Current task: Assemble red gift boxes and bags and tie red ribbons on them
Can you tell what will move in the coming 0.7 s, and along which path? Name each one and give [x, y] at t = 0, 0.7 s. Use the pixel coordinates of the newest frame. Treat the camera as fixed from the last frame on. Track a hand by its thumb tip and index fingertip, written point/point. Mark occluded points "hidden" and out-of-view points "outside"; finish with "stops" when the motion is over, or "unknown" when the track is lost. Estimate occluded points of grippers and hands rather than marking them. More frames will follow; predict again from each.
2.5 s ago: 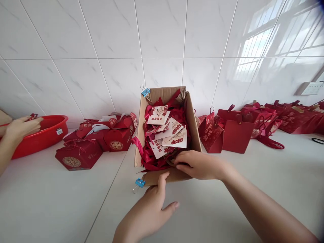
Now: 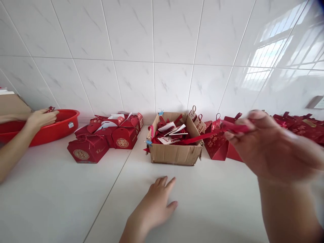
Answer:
long red ribbon: [215, 133] [186, 159]
left hand: [176, 202]/[175, 177] [177, 225]/[175, 198]
right hand: [268, 127]/[247, 127] [190, 174]/[191, 170]

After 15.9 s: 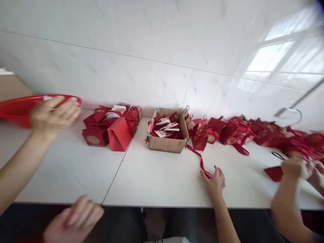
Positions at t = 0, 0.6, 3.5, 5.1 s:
red paper gift bag: [119, 134] [119, 134] [119, 134] [148, 162]
white printed folded card: hidden hidden [171, 123] [198, 175]
right hand: [204, 171]/[213, 168] outside [298, 153]/[300, 157] [204, 185]/[203, 184]

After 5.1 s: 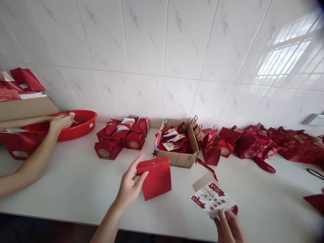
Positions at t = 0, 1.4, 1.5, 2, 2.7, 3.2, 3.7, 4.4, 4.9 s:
red paper gift bag: [155, 178] [173, 189] stops
white printed folded card: [213, 197] [177, 181] [177, 181] [176, 181] stops
left hand: [146, 170]/[141, 156] [173, 174]/[167, 161] [172, 174]/[168, 164] [172, 174]/[169, 173] [171, 174]/[170, 173] [170, 174]/[169, 174] [170, 173]/[169, 173] [173, 176]/[171, 171] [173, 178]/[170, 180]
right hand: [221, 212]/[219, 208] [180, 175]/[181, 172] [180, 175]/[182, 170] [183, 176]/[182, 174] [181, 176]/[182, 173] [181, 176]/[182, 173] [182, 176]/[182, 175] [182, 175]/[181, 175] [189, 141]/[188, 143]

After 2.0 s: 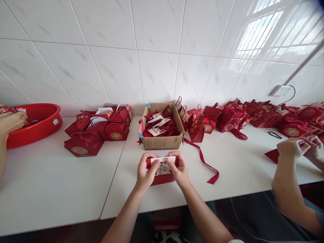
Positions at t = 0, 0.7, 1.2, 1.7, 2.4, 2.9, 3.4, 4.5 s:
left hand: [158, 159]/[155, 159] [157, 160]/[156, 159] [156, 160]/[155, 160] [156, 159]/[155, 159] [159, 161]/[157, 157] [160, 162]/[157, 165] stops
right hand: [168, 159]/[168, 157] [167, 160]/[168, 157] [167, 160]/[168, 157] [168, 159]/[168, 158] [168, 159]/[168, 159] [172, 124]/[172, 126] [163, 121]/[164, 116] [175, 111]/[174, 111]

